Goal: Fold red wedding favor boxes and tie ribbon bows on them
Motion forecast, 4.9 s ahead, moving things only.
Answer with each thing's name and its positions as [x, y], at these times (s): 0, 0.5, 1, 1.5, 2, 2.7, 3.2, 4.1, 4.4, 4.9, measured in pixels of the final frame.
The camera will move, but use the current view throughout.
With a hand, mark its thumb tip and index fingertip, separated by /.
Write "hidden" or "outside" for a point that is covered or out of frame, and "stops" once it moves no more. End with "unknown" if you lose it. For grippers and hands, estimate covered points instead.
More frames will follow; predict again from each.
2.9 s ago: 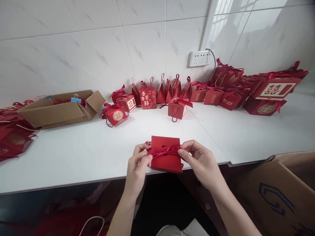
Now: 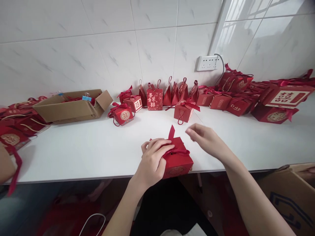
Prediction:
red favor box with gold rope handle: [175, 159] [175, 158] [175, 160] [175, 160] [177, 162] [178, 160] [174, 159] [181, 161] [187, 165] [185, 163]
left hand: [160, 155]/[174, 147] [160, 155]/[174, 146] [160, 155]/[173, 147] [160, 155]/[174, 147] [162, 156]/[176, 147] [163, 149]/[159, 160] [157, 149]/[155, 161] [161, 150]/[160, 162] [169, 151]/[165, 163] [169, 152]/[164, 163]
right hand: [183, 130]/[184, 135] [184, 151]/[188, 153] [173, 143]/[175, 142] [175, 141]/[174, 144] [178, 143]/[175, 145] [189, 148]/[187, 152] [194, 143]/[197, 156] [192, 143]/[196, 156] [169, 142]/[173, 141] [171, 138]/[173, 142]

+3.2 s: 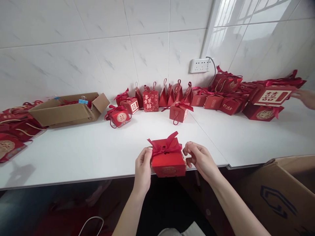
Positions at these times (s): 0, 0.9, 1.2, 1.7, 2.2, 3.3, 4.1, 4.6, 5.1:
red favor box with gold rope handle: [168, 158] [175, 160] [181, 163] [179, 162] [180, 162] [163, 159] [159, 149] [146, 156] [86, 137]
left hand: [152, 149]/[150, 161] [156, 150]/[155, 162] [164, 150]/[160, 162] [164, 151]/[159, 162] [164, 150]/[161, 158] [152, 153]/[148, 144] [145, 182]/[142, 199] [141, 169]/[123, 144] [92, 144]/[62, 139]
right hand: [187, 142]/[190, 155] [185, 142]/[190, 154] [163, 141]/[167, 141] [166, 138]/[168, 142] [169, 143]/[173, 146] [175, 174]/[173, 138] [168, 164]/[169, 132] [163, 166]/[158, 143] [178, 149]/[176, 152]

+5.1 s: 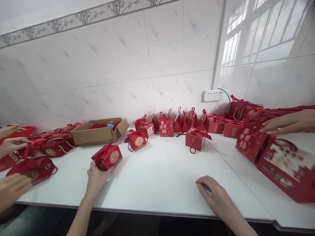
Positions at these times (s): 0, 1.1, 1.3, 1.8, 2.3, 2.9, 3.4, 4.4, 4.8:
red favor box with red cord handle: [136, 140] [172, 136] [177, 149] [181, 156] [179, 152] [185, 153] [188, 170] [181, 173] [182, 174]
right hand: [199, 183]/[197, 187] [189, 138]/[186, 139] [184, 140]/[182, 141] [188, 139]/[191, 149] [189, 141]/[195, 147] [217, 114]/[220, 121] [178, 117]/[182, 112] [183, 159]/[181, 163] [183, 159]/[182, 160]

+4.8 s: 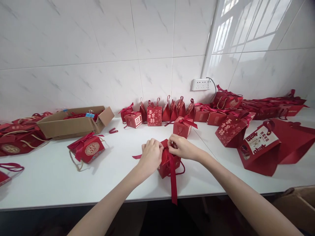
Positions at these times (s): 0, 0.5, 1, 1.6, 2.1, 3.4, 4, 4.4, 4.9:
left hand: [160, 146]/[162, 150] [159, 148]/[161, 151] [164, 143]/[166, 147] [158, 100]/[157, 104] [170, 103]/[166, 109] [167, 112]/[163, 126] [167, 116]/[170, 129] [150, 116]/[156, 122] [133, 152]/[133, 158]
right hand: [170, 148]/[169, 149] [180, 145]/[180, 146] [184, 97]/[185, 109] [165, 115]/[170, 119] [163, 110]/[168, 109] [166, 127]/[169, 131] [172, 123]/[173, 123] [183, 116]/[175, 117] [209, 142]/[207, 144]

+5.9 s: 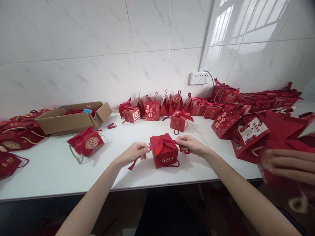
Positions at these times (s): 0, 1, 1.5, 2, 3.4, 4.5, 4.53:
left hand: [152, 148]/[147, 153] [143, 152]/[135, 157] [158, 144]/[152, 149] [154, 147]/[156, 147] [159, 141]/[160, 143] [162, 139]/[163, 144] [162, 139]/[163, 144]
right hand: [174, 140]/[181, 146] [177, 143]/[184, 145] [169, 139]/[171, 144] [164, 139]/[162, 143] [163, 140]/[161, 142] [167, 142]/[167, 142] [166, 144]/[167, 143]

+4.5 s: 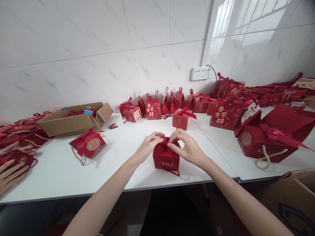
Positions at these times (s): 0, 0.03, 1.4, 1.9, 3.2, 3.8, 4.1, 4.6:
red favor box with red cord handle: [166, 156] [166, 155] [166, 159] [167, 160] [172, 161] stops
left hand: [164, 138]/[164, 144] [164, 138]/[164, 144] [154, 147]/[152, 150] [159, 146]/[150, 156] [163, 154]/[154, 163] [156, 149]/[158, 158] [156, 154]/[154, 163] [162, 140]/[159, 145]
right hand: [168, 142]/[169, 142] [168, 144]/[169, 143] [182, 151]/[181, 150] [176, 158]/[188, 173] [184, 146]/[188, 157] [191, 138]/[185, 148] [178, 134]/[179, 143] [172, 141]/[182, 147]

